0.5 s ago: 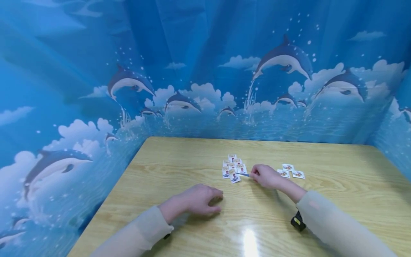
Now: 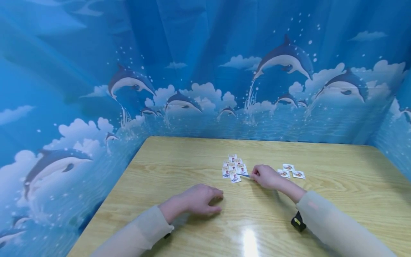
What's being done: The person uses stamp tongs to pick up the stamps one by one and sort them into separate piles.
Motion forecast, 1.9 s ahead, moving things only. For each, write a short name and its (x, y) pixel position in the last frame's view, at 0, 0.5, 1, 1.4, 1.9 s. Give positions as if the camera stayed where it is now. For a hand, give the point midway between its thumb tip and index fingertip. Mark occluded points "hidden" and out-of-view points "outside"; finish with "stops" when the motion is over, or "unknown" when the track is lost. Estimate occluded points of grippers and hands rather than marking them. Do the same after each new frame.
metal stamp tongs: (248, 176) (249, 176) (252, 176) (261, 175) (285, 194)
right hand: (252, 178) (253, 178) (256, 178) (269, 178) (291, 199)

